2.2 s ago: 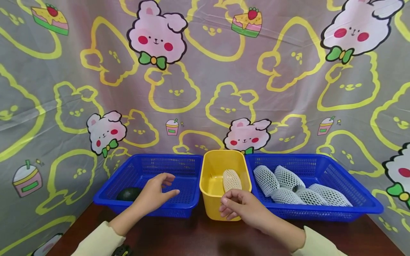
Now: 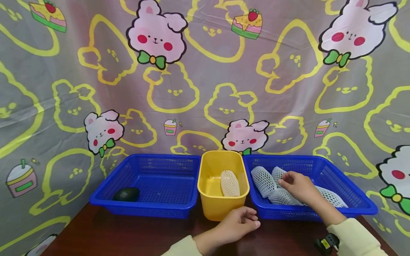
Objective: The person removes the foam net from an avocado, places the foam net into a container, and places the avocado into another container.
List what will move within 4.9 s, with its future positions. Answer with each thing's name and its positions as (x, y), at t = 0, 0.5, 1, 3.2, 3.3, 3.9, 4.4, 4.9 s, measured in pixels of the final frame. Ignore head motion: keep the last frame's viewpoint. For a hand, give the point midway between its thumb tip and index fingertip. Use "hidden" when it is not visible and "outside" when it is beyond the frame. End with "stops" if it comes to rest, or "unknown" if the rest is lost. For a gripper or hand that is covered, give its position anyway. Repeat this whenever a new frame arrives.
white foam net: (283, 197) (283, 197) (283, 197) hidden (283, 193) (285, 184) (276, 181) (272, 188)
dark green avocado: (284, 198) (284, 198) (284, 198) hidden (285, 195) (287, 184) (279, 182) (276, 189)
left hand: (258, 221) (263, 215) (261, 209) (261, 208) (262, 208) (262, 209) (261, 210) (260, 215)
right hand: (281, 183) (282, 190) (284, 197) unknown

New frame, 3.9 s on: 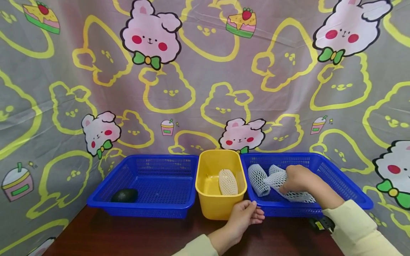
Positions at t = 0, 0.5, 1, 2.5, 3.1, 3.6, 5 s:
white foam net: (279, 181) (271, 179) (268, 187) (236, 225) (226, 234) stops
dark green avocado: (282, 182) (274, 179) (272, 188) (240, 226) (230, 234) stops
left hand: (259, 207) (258, 208) (257, 212) (213, 228) (208, 233) (207, 233) (212, 229)
right hand: (286, 187) (277, 182) (268, 190) (237, 226) (228, 236) stops

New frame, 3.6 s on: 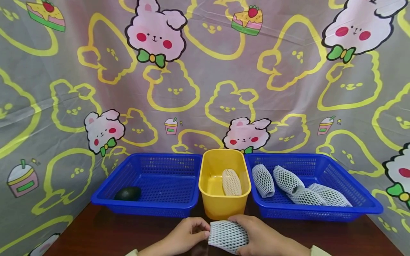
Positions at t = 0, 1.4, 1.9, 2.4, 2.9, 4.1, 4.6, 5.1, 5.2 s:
dark green avocado: (232, 236) (232, 237) (231, 236) (231, 236) (229, 236) (225, 235) (217, 233) (210, 232) (210, 232)
left hand: (210, 234) (215, 230) (215, 231) (217, 232) (221, 236) (220, 237) (213, 235) (208, 234) (208, 234)
right hand: (230, 238) (230, 238) (235, 235) (239, 238) (239, 238) (238, 237) (238, 235) (243, 233) (244, 234)

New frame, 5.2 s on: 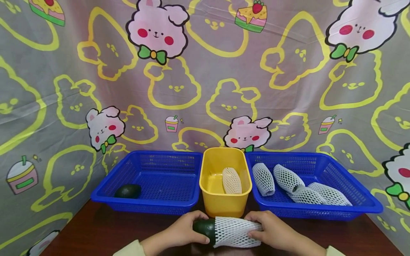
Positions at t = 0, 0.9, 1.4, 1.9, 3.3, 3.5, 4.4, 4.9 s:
white foam net: (236, 233) (234, 238) (238, 236) (244, 230) (218, 169) (217, 173) (217, 178) (215, 183)
dark green avocado: (211, 230) (210, 232) (208, 232) (198, 228) (192, 228) stops
left hand: (208, 232) (210, 233) (207, 233) (198, 229) (192, 229) stops
right hand: (244, 232) (241, 237) (245, 236) (252, 230) (225, 170) (223, 173) (220, 180) (219, 182)

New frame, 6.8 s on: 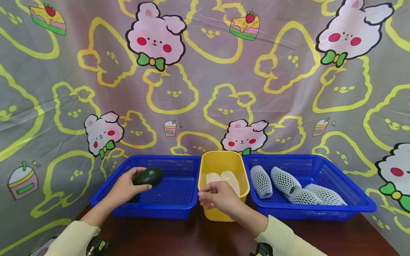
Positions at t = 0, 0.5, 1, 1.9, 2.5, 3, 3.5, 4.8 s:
dark green avocado: (148, 178) (141, 174) (139, 175) (139, 179) (137, 182) (137, 182) (136, 183) hidden
left hand: (148, 178) (141, 174) (138, 176) (137, 180) (135, 182) (135, 182) (134, 182) (150, 176)
right hand: (198, 194) (191, 215) (187, 216) (187, 211) (187, 210) (187, 211) (188, 211) (209, 205)

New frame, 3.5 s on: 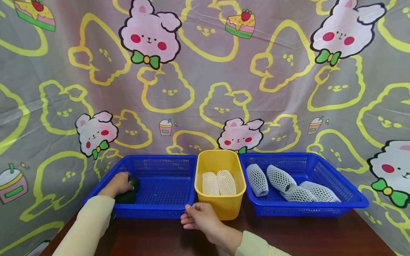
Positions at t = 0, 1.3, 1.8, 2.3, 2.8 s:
left hand: (129, 182) (145, 176) (174, 181) (210, 205) (244, 222)
right hand: (184, 211) (206, 204) (226, 190) (252, 174) (276, 169)

